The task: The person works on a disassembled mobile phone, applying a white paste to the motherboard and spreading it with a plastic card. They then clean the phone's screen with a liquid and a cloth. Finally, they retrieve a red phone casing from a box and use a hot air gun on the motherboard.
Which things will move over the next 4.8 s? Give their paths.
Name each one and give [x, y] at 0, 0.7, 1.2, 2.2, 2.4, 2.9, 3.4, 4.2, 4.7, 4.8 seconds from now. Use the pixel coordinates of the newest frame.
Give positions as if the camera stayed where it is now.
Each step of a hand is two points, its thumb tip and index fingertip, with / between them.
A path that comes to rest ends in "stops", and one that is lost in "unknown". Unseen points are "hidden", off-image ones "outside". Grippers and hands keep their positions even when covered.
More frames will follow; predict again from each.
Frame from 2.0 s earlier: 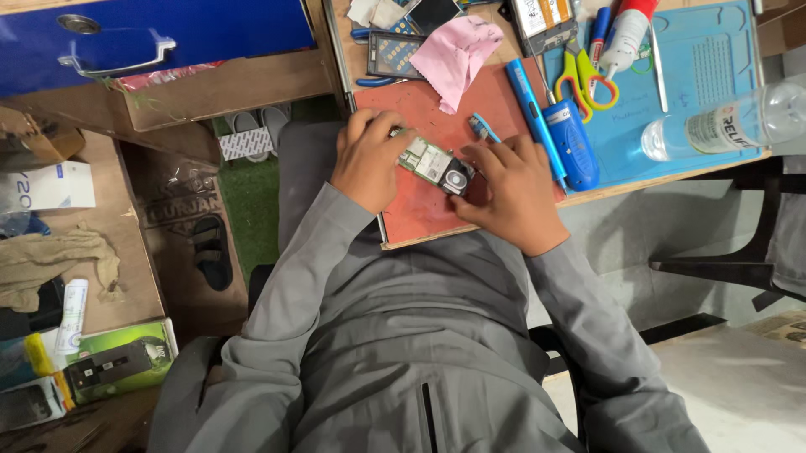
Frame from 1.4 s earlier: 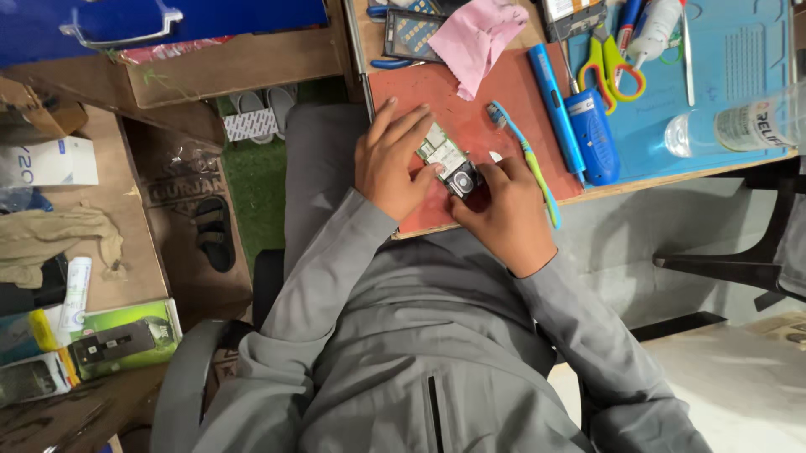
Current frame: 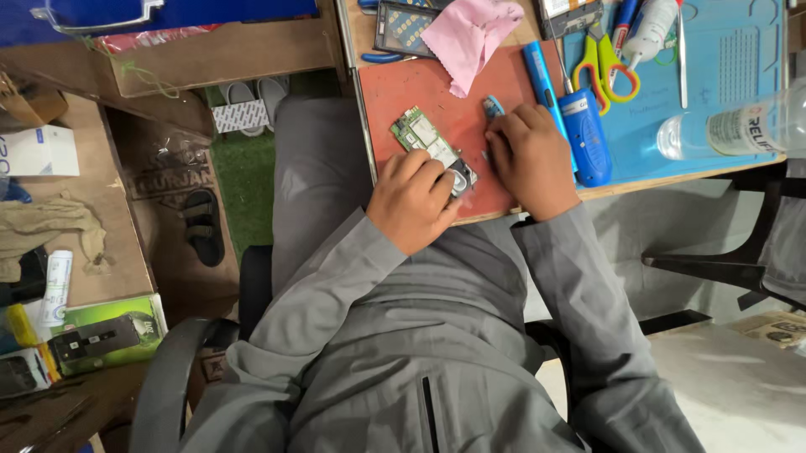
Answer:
black speaker module: [460, 179] [457, 156] [456, 154] [457, 151] [456, 151] [458, 151] stops
left hand: [454, 202]/[450, 180] [443, 162]/[446, 145] [441, 159]/[444, 142] [442, 159]/[443, 142] [441, 158]/[444, 143] [442, 158]/[443, 143] [446, 167]/[452, 146] [443, 172]/[453, 146] [454, 177]/[452, 147] [449, 168]/[450, 142]
right hand: [491, 137]/[494, 130] [475, 171]/[482, 163] [470, 166]/[482, 157] [470, 170]/[487, 177] [468, 170]/[486, 179] [465, 169]/[484, 178] [466, 170]/[476, 175] [461, 166]/[478, 139] [465, 165]/[468, 147] [463, 165]/[466, 147]

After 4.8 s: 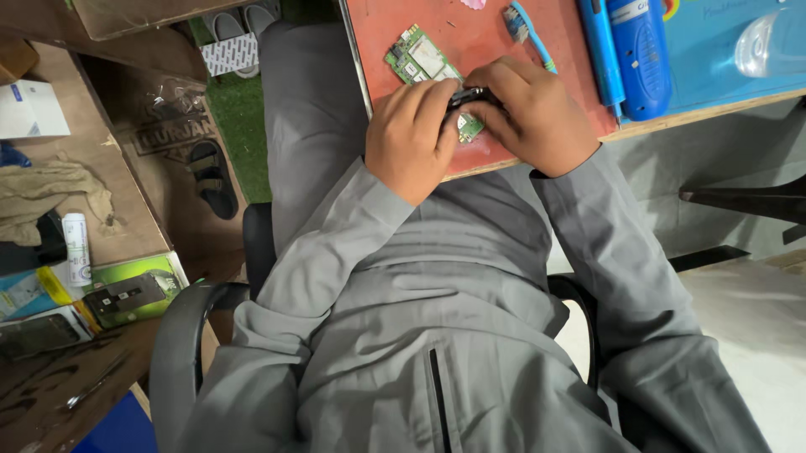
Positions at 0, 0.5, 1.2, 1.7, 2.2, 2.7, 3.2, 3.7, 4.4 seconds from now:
right hand: [471, 108]/[474, 84] [475, 109]/[470, 72] [471, 112]/[471, 59] stops

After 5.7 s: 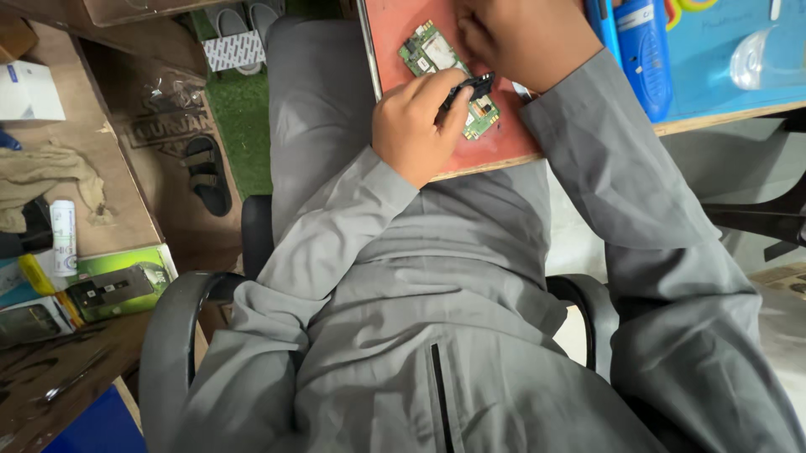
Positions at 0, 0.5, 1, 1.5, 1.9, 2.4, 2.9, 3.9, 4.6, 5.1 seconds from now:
right hand: [471, 29]/[482, 42] [549, 69]/[549, 69] [551, 102]/[549, 95] [554, 96]/[554, 98] [550, 102]/[558, 102] [531, 95]/[535, 90] [495, 107]/[510, 98] [472, 105]/[488, 102] [476, 105]/[489, 90] [482, 99]/[488, 90]

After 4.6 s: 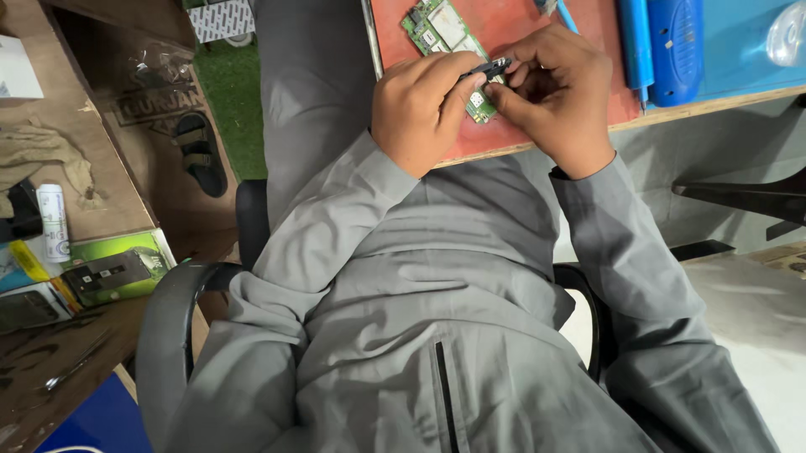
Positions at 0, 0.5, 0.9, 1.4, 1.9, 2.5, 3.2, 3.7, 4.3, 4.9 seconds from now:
black speaker module: [486, 69] [488, 69] [488, 65] [485, 64] [484, 61] [490, 67] [489, 84] stops
left hand: [478, 73]/[473, 65] [481, 76]/[473, 67] [478, 68]/[470, 59] [480, 72]/[471, 62] [479, 69]/[468, 59] [479, 79]/[478, 61] [491, 109]/[496, 89] [493, 119]/[496, 96] [493, 114]/[488, 94] [490, 112]/[487, 95]
right hand: [491, 87]/[507, 71] [498, 81]/[506, 71] [493, 86]/[505, 70] [492, 78]/[504, 66] [506, 64]/[509, 63] [511, 62]/[503, 57] [515, 91]/[512, 71] [518, 95]/[516, 78] [515, 96]/[515, 79] [510, 98]/[515, 93]

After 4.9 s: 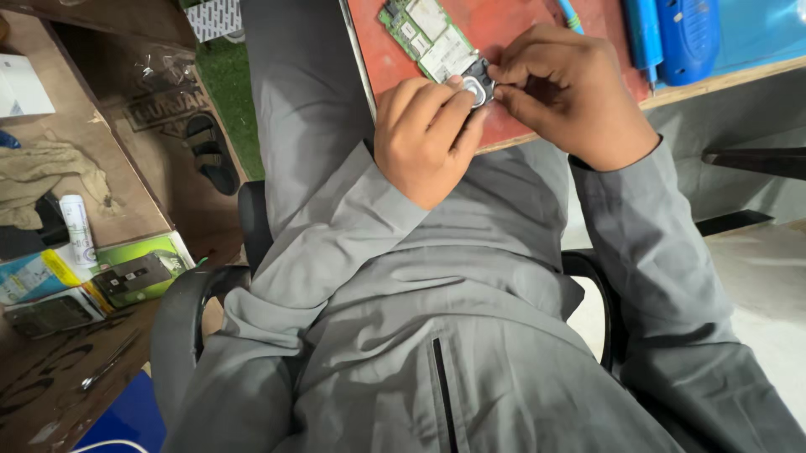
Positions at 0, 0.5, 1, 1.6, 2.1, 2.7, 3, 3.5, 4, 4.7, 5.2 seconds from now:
green phone motherboard: [436, 44] [452, 36] [471, 39] [464, 41] [489, 72] [481, 23] [480, 45] [501, 85] [484, 71] [461, 37] [457, 35]
black speaker module: [474, 86] [475, 91] [469, 93] [471, 96] [489, 120] [503, 104] [512, 105] [522, 86] [523, 110] [471, 90] [468, 88]
left hand: [479, 109]/[472, 93] [467, 101]/[472, 83] [454, 99]/[441, 47] [461, 100]/[451, 86] [470, 119]/[462, 111] [474, 128]/[477, 98] [480, 107]/[465, 69] [486, 99]/[493, 70] [488, 111]/[496, 104] [467, 121]/[459, 79] [464, 115]/[456, 73]
right hand: [500, 93]/[503, 88] [503, 103]/[509, 101] [486, 104]/[486, 94] [501, 114]/[504, 90] [505, 105]/[515, 122] [534, 96]/[512, 75] [537, 88]/[509, 116] [557, 66]/[541, 57] [542, 97]/[552, 106] [507, 89]/[496, 58] [504, 98]/[483, 70]

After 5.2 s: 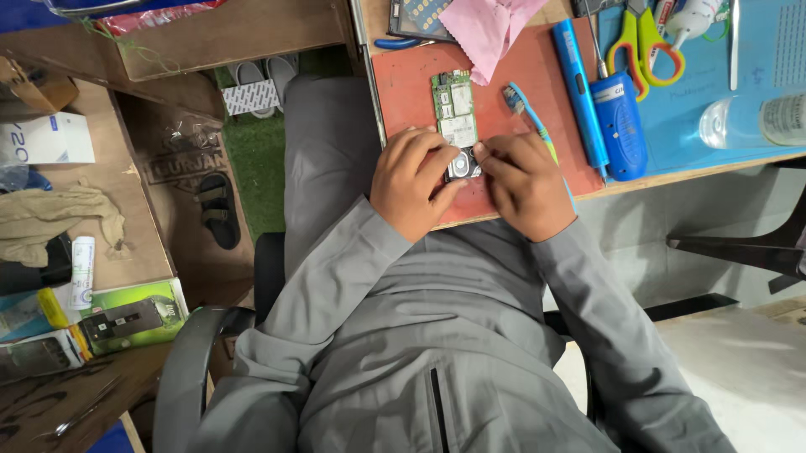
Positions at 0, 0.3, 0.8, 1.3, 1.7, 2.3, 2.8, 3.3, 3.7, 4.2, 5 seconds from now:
red and white glue tube: [698, 15] [698, 15] [698, 15] [705, 1] [725, 16] [561, 189] [564, 187] [560, 189] [565, 186] [612, 160] [569, 135]
small white tube cap: [675, 45] [675, 45] hidden hidden hidden [481, 211] [475, 202] [468, 205] [473, 199] [453, 192] [459, 191]
left hand: [460, 184]/[455, 152] [461, 185]/[456, 152] [463, 182]/[463, 154] [459, 183]/[483, 147] [475, 196]/[467, 152] [479, 214]/[469, 207] [477, 206]/[471, 199] [464, 183]/[454, 228] [476, 195]/[464, 190] [444, 180]/[446, 182] [452, 178]/[449, 183]
right hand: [492, 172]/[475, 151] [490, 159]/[485, 137] [494, 140]/[499, 131] outside [751, 38]/[715, 24] [534, 196]/[529, 180] [533, 198]/[542, 171] [521, 204]/[542, 169] [528, 201]/[544, 171] [571, 167]/[591, 138] [532, 142]/[547, 127]

